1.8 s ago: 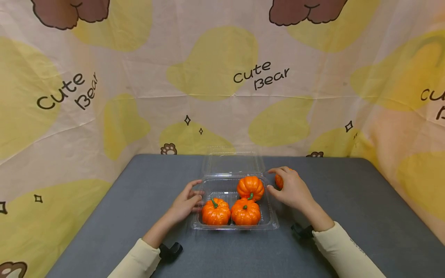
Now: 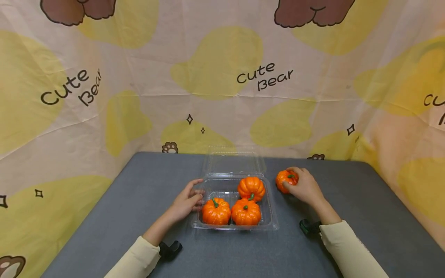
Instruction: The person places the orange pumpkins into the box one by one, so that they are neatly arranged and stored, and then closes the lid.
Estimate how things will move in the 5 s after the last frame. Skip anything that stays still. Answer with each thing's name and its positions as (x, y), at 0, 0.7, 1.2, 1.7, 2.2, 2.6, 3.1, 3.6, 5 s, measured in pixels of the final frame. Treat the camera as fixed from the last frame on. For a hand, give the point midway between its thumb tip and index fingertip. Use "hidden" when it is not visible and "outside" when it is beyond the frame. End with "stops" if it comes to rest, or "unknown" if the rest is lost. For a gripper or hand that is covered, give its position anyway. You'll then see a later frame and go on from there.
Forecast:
small orange pumpkin: (286, 181) (285, 178) (276, 168) (256, 166) (238, 172) (228, 180) (225, 187) stops
right hand: (283, 177) (282, 173) (272, 165) (251, 165) (233, 172) (222, 182) (219, 189) (220, 188) (222, 183)

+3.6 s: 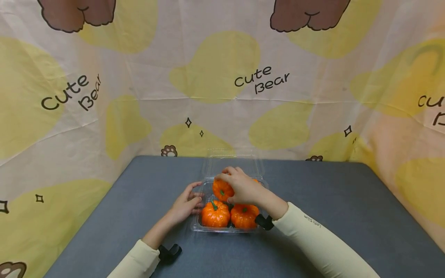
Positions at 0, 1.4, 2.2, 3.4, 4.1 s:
right hand: (218, 190) (221, 185) (249, 165) (260, 170) (260, 168)

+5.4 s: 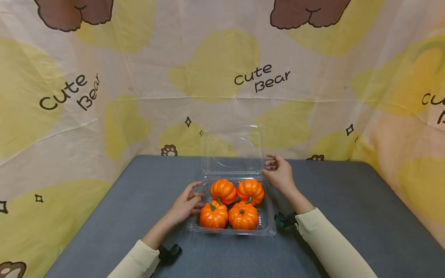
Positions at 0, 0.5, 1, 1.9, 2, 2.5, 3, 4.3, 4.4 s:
clear plastic box with hinged lid: (232, 189) (233, 189) (234, 192) (234, 200) (234, 201) (234, 205) stops
left hand: (198, 191) (200, 190) (197, 189) (193, 186) (192, 186) (191, 196) (193, 215) stops
right hand: (262, 163) (264, 164) (268, 163) (268, 176) (267, 179) (266, 192) (271, 216) (272, 229) (273, 229)

